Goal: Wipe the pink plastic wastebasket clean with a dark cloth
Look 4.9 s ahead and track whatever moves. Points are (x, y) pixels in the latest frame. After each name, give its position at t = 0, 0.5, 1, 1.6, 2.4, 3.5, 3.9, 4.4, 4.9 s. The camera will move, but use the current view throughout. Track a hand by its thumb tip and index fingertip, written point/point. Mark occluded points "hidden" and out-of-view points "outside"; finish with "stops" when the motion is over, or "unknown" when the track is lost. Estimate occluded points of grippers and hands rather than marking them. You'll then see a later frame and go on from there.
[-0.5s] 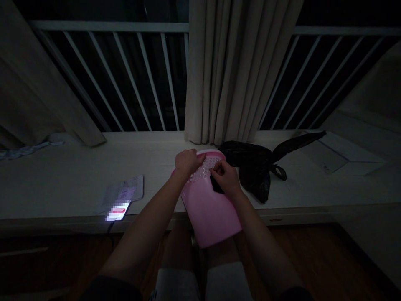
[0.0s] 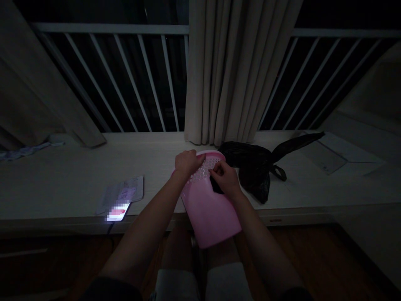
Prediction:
right hand: (209, 171)/(215, 172) (208, 171)/(214, 172) (210, 170)/(215, 172) (210, 170)/(217, 172) (210, 170)/(218, 173) (221, 168)/(222, 168) (224, 170)/(224, 169) (218, 169)/(219, 169) (221, 171)/(218, 166)

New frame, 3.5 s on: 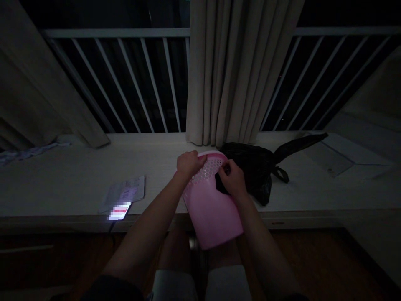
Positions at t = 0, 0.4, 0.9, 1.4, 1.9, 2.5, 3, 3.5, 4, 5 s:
dark cloth: (221, 182) (223, 181) (216, 184) (218, 183) (224, 169) (220, 173) (223, 176) (221, 178) (221, 178) (214, 183)
right hand: (221, 169)/(222, 169) (223, 171)/(224, 170) (217, 170)/(218, 170) (221, 172)/(218, 166) (238, 164)/(240, 163) (224, 167)/(225, 164) (219, 174)/(223, 169) (222, 203)/(236, 181) unknown

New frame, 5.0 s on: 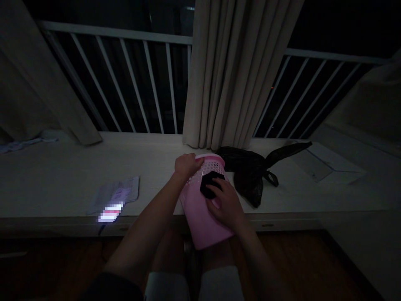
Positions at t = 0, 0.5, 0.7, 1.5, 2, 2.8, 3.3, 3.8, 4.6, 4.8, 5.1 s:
dark cloth: (212, 184) (220, 180) (212, 179) (225, 175) (223, 176) (212, 184) (218, 182) (214, 189) (217, 189) (220, 184) (218, 183)
right hand: (208, 199)/(206, 186) (213, 191)/(218, 179) (200, 204)/(207, 180) (212, 183)/(223, 171) (213, 184)/(222, 172) (213, 199)/(207, 194) (217, 189)/(213, 187) (211, 195)/(209, 196) (214, 192)/(212, 193) (216, 189)/(214, 187) (216, 189)/(214, 185)

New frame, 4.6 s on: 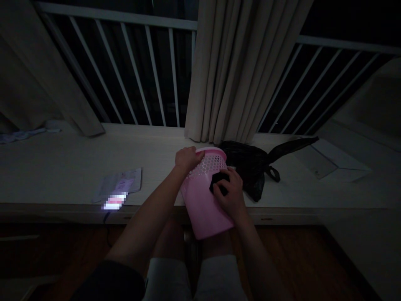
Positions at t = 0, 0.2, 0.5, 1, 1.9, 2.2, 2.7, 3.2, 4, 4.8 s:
pink plastic wastebasket: (207, 193) (207, 194) (207, 193) (207, 194) (212, 195) (214, 195) stops
dark cloth: (219, 182) (222, 177) (220, 177) (215, 175) (213, 165) (218, 171) (210, 161) (211, 176) (239, 176) (236, 176)
left hand: (203, 152)/(193, 154) (204, 152)/(194, 153) (204, 152)/(194, 153) (205, 153)/(194, 153) (203, 148)/(198, 153) (204, 148)/(199, 153) (210, 148)/(208, 154) stops
right hand: (215, 184)/(213, 186) (217, 182)/(216, 180) (217, 182)/(215, 178) (211, 186)/(211, 174) (214, 169)/(209, 162) (218, 176)/(213, 167) (211, 166)/(206, 158) (210, 187)/(207, 174) (245, 165)/(246, 165) (233, 167)/(235, 163)

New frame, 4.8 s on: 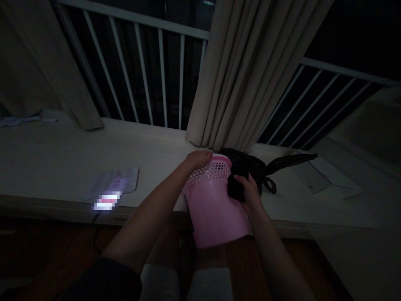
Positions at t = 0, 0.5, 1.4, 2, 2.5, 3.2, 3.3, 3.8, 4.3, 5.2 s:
dark cloth: (237, 186) (240, 186) (216, 176) (207, 179) (207, 180) (214, 180) (214, 180) (209, 175) (211, 175) (202, 177)
right hand: (235, 176)/(237, 172) (237, 176)/(237, 174) (209, 186)/(212, 173) (197, 197)/(198, 179) (211, 180)/(214, 168) (219, 179)/(215, 168) (218, 178)/(215, 170) (212, 172)/(211, 164) (199, 191)/(202, 176) (185, 208)/(189, 182)

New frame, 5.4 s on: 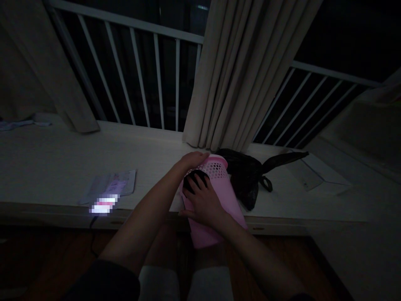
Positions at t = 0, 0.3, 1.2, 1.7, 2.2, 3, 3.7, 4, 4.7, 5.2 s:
dark cloth: (195, 181) (199, 177) (206, 187) (224, 183) (222, 178) (221, 172) (219, 174) (218, 175) (241, 183) (217, 182)
left hand: (209, 153)/(204, 159) (210, 153)/(205, 160) (209, 154)/(200, 159) (203, 154)/(194, 161) stops
right hand: (180, 213)/(183, 188) (184, 198)/(187, 181) (198, 204)/(199, 190) (216, 194)/(221, 180) (202, 197)/(222, 173) (203, 184)/(221, 168) (205, 189)/(217, 170) (205, 189)/(217, 172) (250, 176)/(248, 174) (205, 198)/(206, 180)

